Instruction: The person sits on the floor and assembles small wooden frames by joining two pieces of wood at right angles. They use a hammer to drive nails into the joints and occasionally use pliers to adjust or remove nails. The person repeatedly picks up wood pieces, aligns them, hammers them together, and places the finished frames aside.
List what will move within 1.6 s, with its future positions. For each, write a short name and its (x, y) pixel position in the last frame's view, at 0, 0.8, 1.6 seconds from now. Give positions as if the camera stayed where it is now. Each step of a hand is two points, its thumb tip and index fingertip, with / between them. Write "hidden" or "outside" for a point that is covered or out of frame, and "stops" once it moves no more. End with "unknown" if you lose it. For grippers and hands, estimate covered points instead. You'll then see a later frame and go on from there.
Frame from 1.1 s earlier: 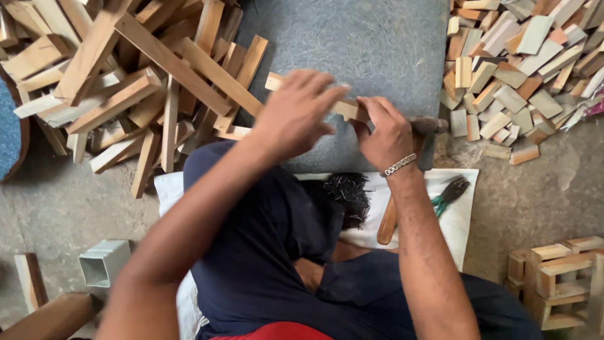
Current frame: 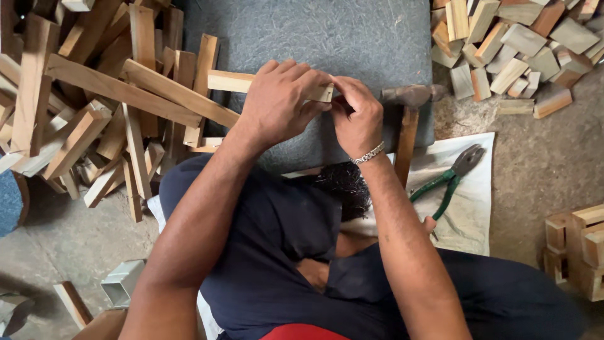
left hand: (327, 110)/(327, 82) (322, 109)/(323, 83) (317, 108)/(312, 59)
right hand: (334, 101)/(331, 75) (329, 105)/(331, 78) (369, 222)/(384, 215)

